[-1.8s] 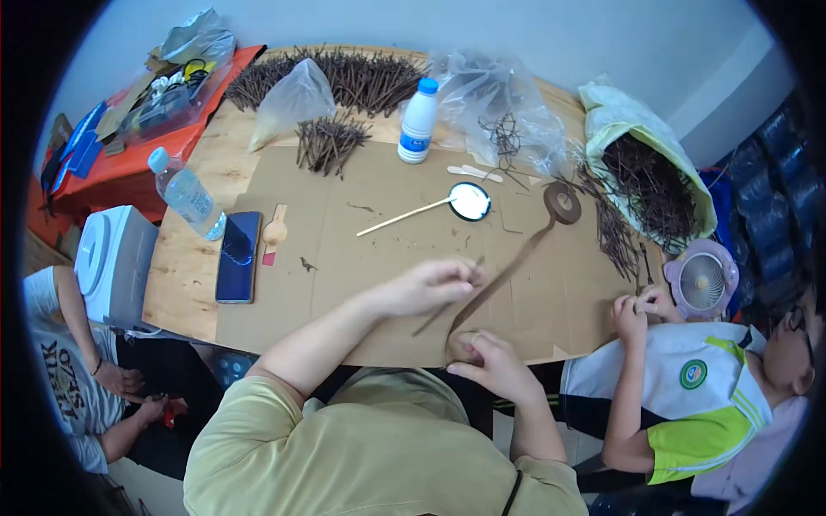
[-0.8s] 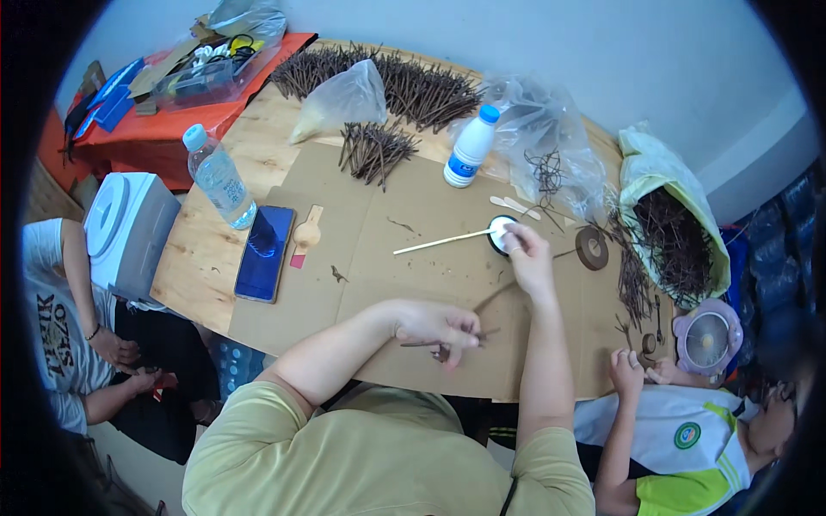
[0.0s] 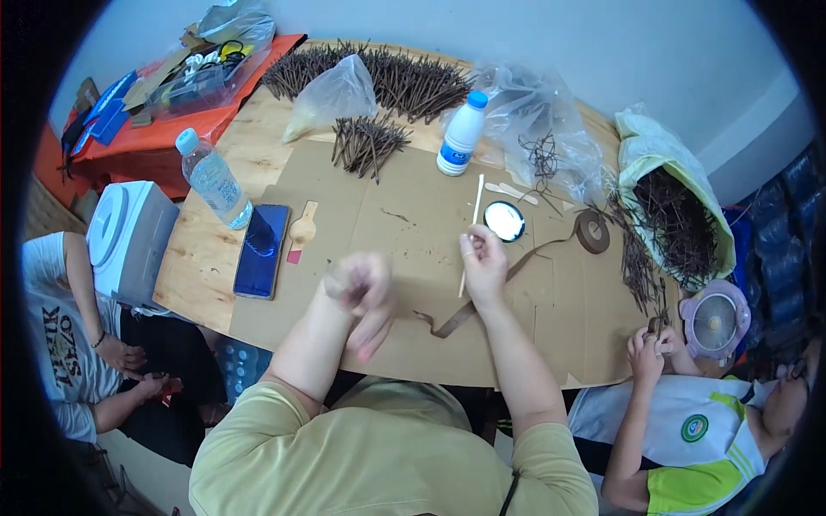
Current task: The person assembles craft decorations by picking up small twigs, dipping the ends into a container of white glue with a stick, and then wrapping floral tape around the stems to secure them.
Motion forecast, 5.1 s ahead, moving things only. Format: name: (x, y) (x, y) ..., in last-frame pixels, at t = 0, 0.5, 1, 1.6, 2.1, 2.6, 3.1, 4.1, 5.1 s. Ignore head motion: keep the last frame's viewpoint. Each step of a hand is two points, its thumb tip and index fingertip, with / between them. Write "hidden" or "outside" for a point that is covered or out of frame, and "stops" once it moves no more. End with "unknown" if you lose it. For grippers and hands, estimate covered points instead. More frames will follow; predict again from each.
brown twig stem bundle: (346, 284) (422, 222) (429, 214) (429, 214) (435, 206) (431, 224) (430, 246) (396, 193) (408, 203)
long wooden glue stick: (471, 235) (462, 228) (458, 230) (458, 228) (526, 202) (540, 215) (499, 190) (510, 198) (510, 198)
brown floral tape strip and roll: (520, 264) (520, 264) (520, 264) (520, 264) (520, 264) (520, 264) (520, 264) (476, 260) (443, 290)
left hand: (340, 305)/(356, 315) (422, 221)/(426, 214) (425, 221)/(425, 213) (421, 216)/(423, 212) (430, 218)/(430, 215) (425, 232)/(424, 232) (422, 252)/(422, 251) (393, 202)/(394, 201) (408, 202)/(411, 212)
right hand: (463, 238)/(470, 231) (470, 252)/(475, 236) (469, 253)/(471, 240) (469, 252)/(470, 239) (538, 221)/(540, 215) (536, 215)/(534, 211) (497, 190)/(495, 187) (507, 280)/(510, 263) (467, 276)/(469, 254)

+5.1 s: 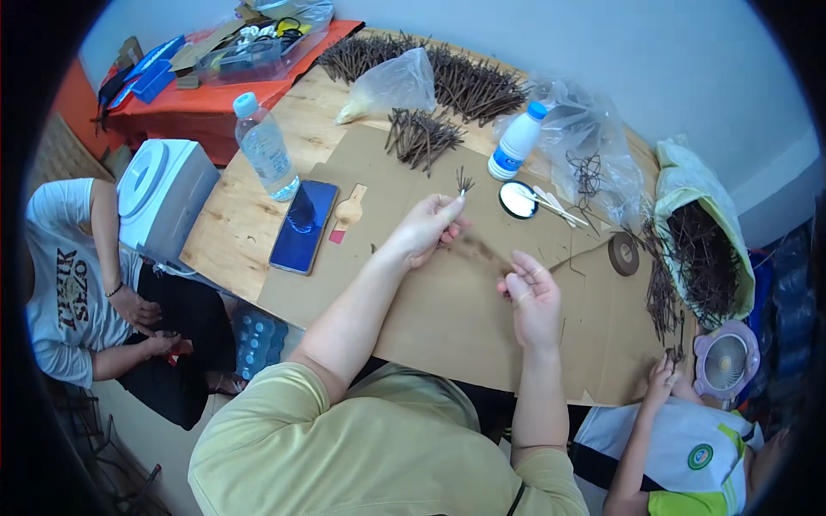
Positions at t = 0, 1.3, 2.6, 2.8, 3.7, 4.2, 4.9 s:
brown twig stem bundle: (460, 199) (484, 233) (515, 248) stops
brown floral tape strip and roll: (555, 267) (578, 242) (605, 228) (604, 229) (604, 230) stops
left hand: (460, 198)/(461, 208) (492, 250)/(491, 240) (495, 261)/(497, 259) (497, 263)/(504, 256) (501, 267)/(511, 252) stops
right hand: (510, 278)/(513, 256) (496, 263)/(496, 256) (522, 254)/(524, 259) (523, 255)/(525, 259) (523, 254)/(526, 250) stops

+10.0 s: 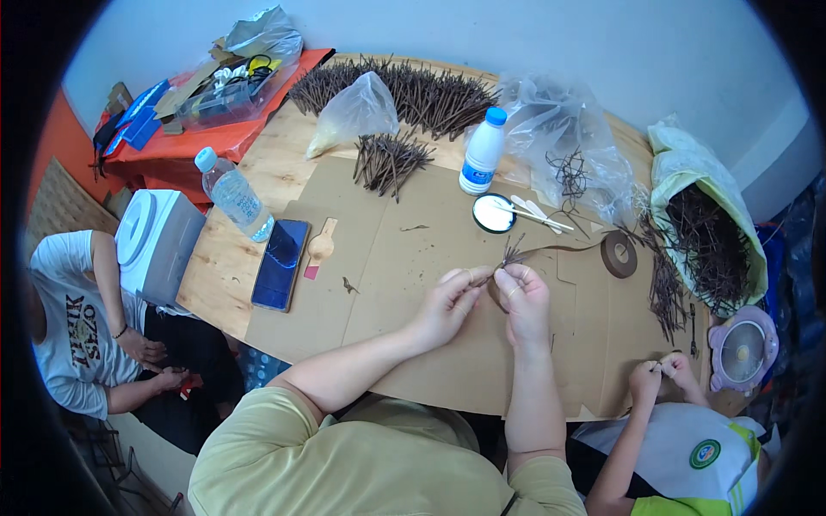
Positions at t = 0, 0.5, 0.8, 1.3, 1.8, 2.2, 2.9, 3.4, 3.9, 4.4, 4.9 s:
brown twig stem bundle: (494, 273) (491, 276) (491, 274) (493, 279) (488, 272) (493, 278) (492, 276) (495, 276) (467, 291) stops
brown floral tape strip and roll: (542, 250) (545, 263) (546, 264) (547, 264) (545, 267) (546, 267) (536, 245) (542, 242) (523, 259) (531, 272) (523, 259)
left hand: (478, 290)/(489, 270) (477, 290)/(487, 272) (477, 293)/(488, 271) (479, 293)/(490, 275) (475, 285)/(485, 268) (472, 290)/(479, 285) (476, 286)/(480, 289) (482, 293)/(489, 304) (475, 285)/(472, 260) (466, 280)/(468, 251) (469, 280)/(466, 282)
right hand: (502, 272)/(502, 268) (499, 276)/(496, 269) (499, 272)/(499, 267) (501, 272)/(501, 271) (500, 276)/(496, 265) (502, 281)/(496, 272) (499, 282)/(499, 273) (496, 285)/(495, 278) (468, 298)/(471, 292) (473, 299)/(470, 295) (473, 293)/(472, 292)

